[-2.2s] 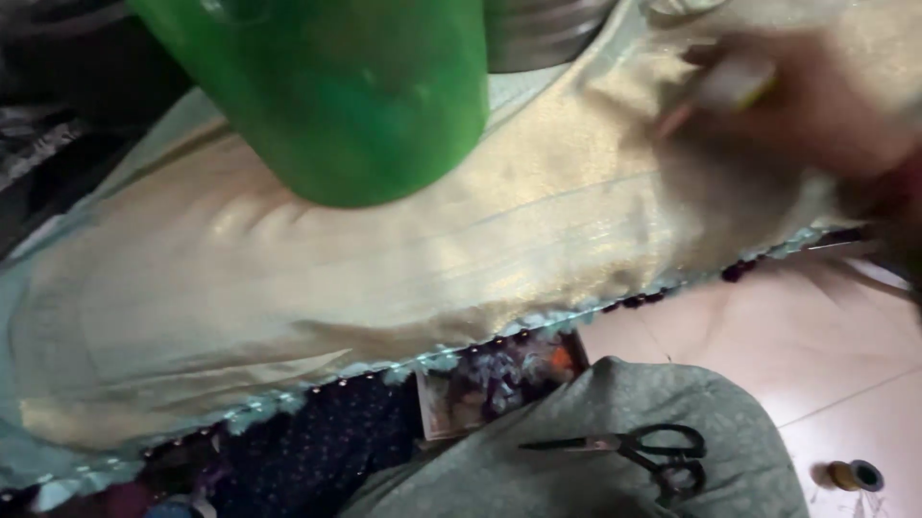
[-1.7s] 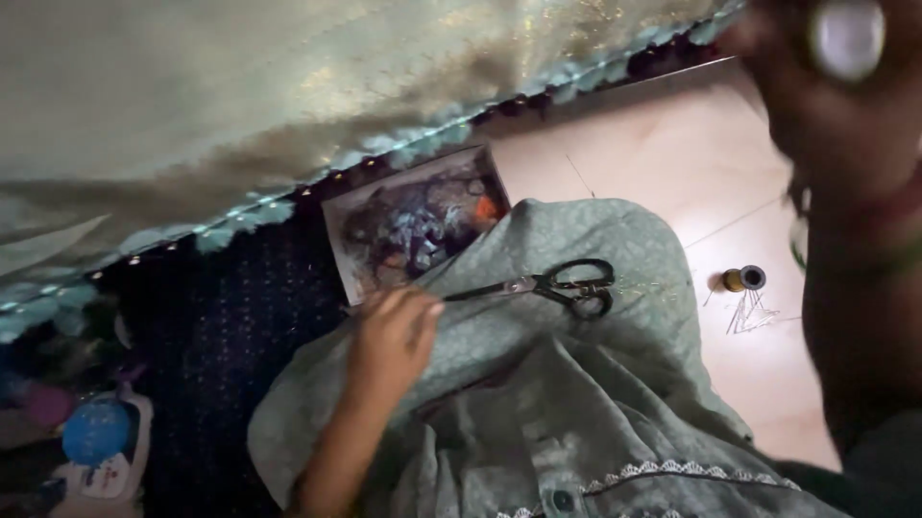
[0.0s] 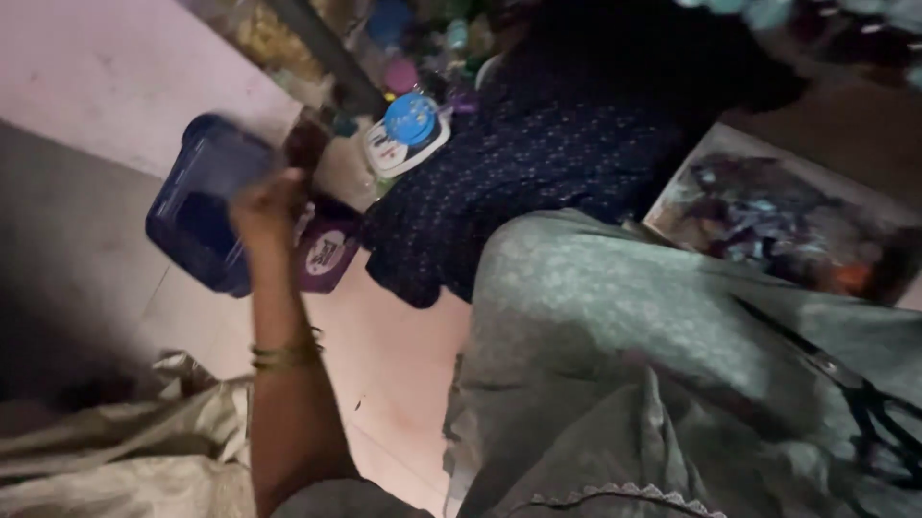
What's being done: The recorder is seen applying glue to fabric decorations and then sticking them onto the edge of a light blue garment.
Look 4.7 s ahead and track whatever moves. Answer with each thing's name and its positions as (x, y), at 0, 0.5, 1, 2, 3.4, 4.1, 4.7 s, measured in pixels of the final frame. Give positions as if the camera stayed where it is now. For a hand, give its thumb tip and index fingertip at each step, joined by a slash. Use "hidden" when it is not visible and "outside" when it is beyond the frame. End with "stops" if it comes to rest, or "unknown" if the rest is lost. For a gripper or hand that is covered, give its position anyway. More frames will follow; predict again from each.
left hand: (301, 177)/(302, 184) (262, 143)/(239, 142) (609, 172)/(626, 159) (751, 223)/outside (764, 228)/outside (775, 232)/outside (802, 246)/outside

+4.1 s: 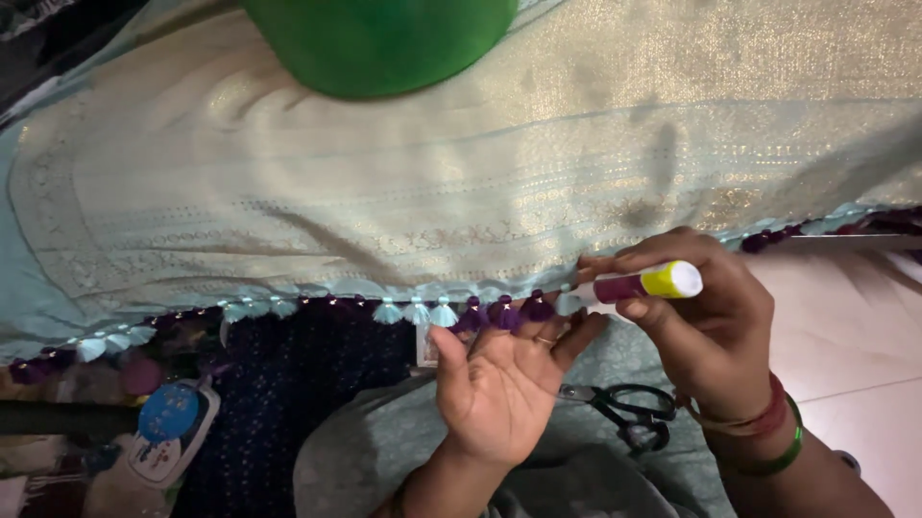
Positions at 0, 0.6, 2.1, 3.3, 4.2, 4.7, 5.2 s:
glue tube with magenta and yellow label: (641, 285) (671, 283) (735, 307) (785, 291) (855, 313) (843, 311) (882, 309)
light blue and gold saree with tassels: (425, 194) (445, 190) (510, 192) (547, 183) (586, 182) (609, 180) (625, 173)
left hand: (428, 329)/(548, 278) (452, 325)/(562, 280) (544, 305)/(638, 272) (541, 305)/(638, 294) (636, 293)/(726, 293) (633, 296)/(722, 278) (632, 296)/(716, 263)
right hand: (627, 300)/(630, 267) (656, 301)/(662, 271) (717, 318)/(730, 294) (768, 302)/(785, 275) (825, 321)/(846, 300) (818, 320)/(846, 297) (849, 316)/(877, 295)

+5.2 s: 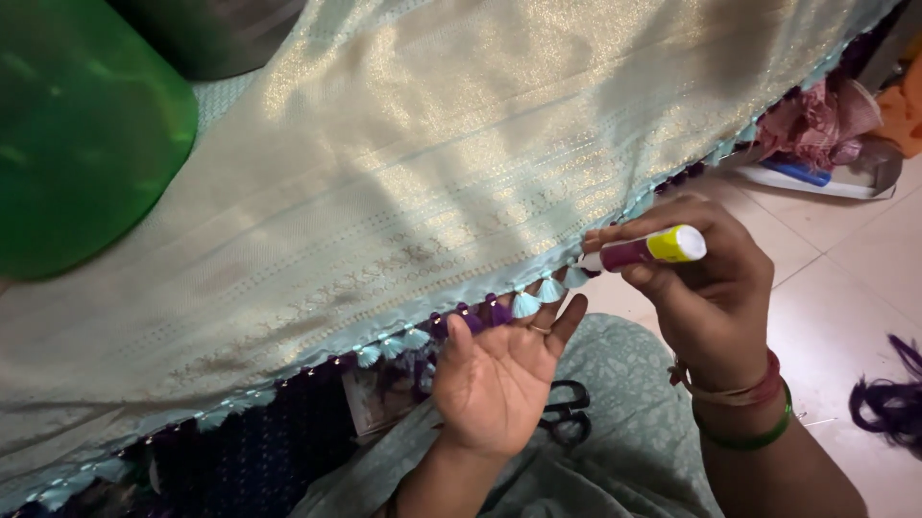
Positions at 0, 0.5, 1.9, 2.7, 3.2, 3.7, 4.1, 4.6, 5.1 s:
glue tube with magenta and yellow label: (645, 249) (663, 237) (651, 251) (653, 238) (687, 229) (724, 217) (702, 216) (725, 209) (746, 202)
light blue and gold saree with tassels: (396, 209) (403, 206) (392, 185) (387, 171) (395, 170) (391, 170) stops
left hand: (444, 320)/(518, 254) (442, 319)/(533, 284) (617, 254)/(639, 253) (585, 220)/(618, 224) (576, 206)/(644, 215) (582, 196)/(656, 199) (579, 200)/(647, 203) (574, 201)/(652, 193) (563, 193)/(644, 190)
right hand: (628, 263)/(636, 239) (647, 254)/(658, 229) (641, 264)/(649, 238) (643, 249)/(650, 223) (672, 241)/(686, 212) (704, 227)/(720, 207) (683, 225)/(704, 203) (706, 218)/(729, 198) (726, 210)/(748, 193)

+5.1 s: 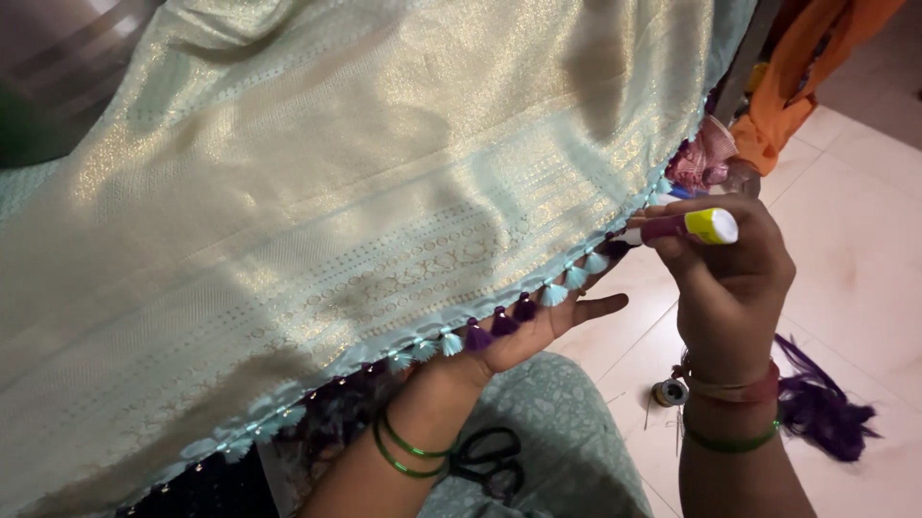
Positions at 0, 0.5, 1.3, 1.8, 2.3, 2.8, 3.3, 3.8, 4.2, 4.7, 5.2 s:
glue tube with magenta and yellow label: (681, 227) (701, 219) (808, 223) (662, 217) (683, 208) (667, 208) (679, 202) (706, 188) (730, 174) (787, 164) (800, 138)
light blue and gold saree with tassels: (339, 216) (338, 216) (355, 183) (335, 188) (343, 189) (343, 179) (338, 182) (347, 182) (345, 183) (347, 173) (350, 166)
left hand: (515, 227)/(590, 219) (507, 228)/(583, 215) (559, 169)/(619, 148) (581, 186)/(623, 183) (571, 179)/(618, 184) (573, 185)/(618, 187) (565, 172)/(627, 165) (563, 181)/(634, 165) (545, 186)/(615, 169) (553, 192)/(614, 161) (748, 180)/(733, 153)
right hand: (665, 235)/(682, 219) (681, 225)/(703, 212) (788, 232)/(806, 207) (649, 230)/(653, 210) (668, 221)/(679, 191) (649, 219)/(659, 194) (662, 211)/(676, 185) (684, 197)/(699, 177) (713, 184)/(733, 163) (764, 177)/(791, 155) (778, 161)/(795, 129)

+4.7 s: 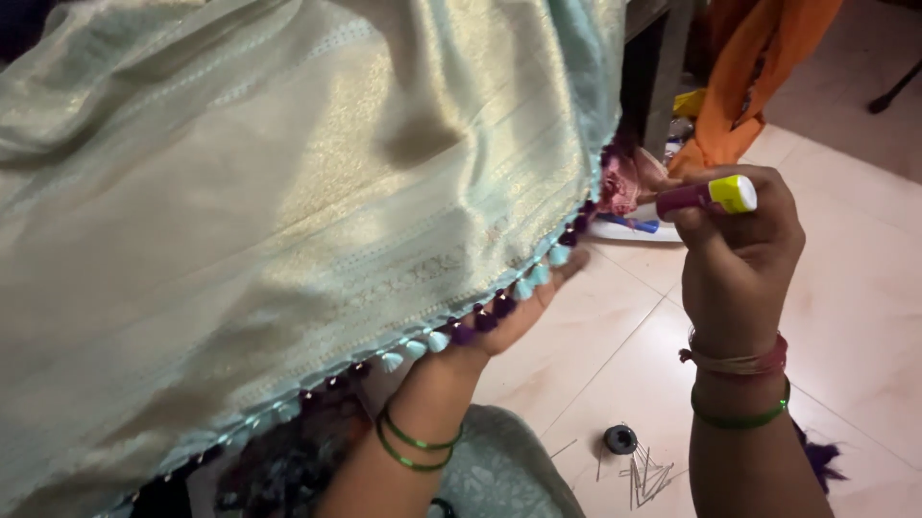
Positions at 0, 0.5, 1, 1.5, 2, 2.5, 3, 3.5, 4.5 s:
glue tube with magenta and yellow label: (699, 199) (702, 176) (608, 235) (622, 219) (640, 216) (628, 213) (640, 202) (663, 189) (706, 162)
light blue and gold saree with tassels: (274, 216) (286, 204) (266, 213) (253, 219) (256, 209) (247, 213) (246, 209) (253, 204) (249, 212)
left hand: (487, 227)/(546, 194) (674, 209)/(663, 182) (651, 217)/(659, 151) (630, 222)/(623, 164) (628, 228)/(618, 189) (635, 227)/(630, 188) (647, 224)/(645, 149) (570, 155)/(628, 148) (541, 136)/(623, 126)
right hand: (680, 210)/(701, 190) (686, 198)/(698, 168) (595, 251)/(597, 229) (605, 235)/(612, 213) (623, 229)/(630, 203) (615, 226)/(626, 195) (626, 215)/(637, 186) (647, 201)/(660, 175) (689, 170)/(714, 144)

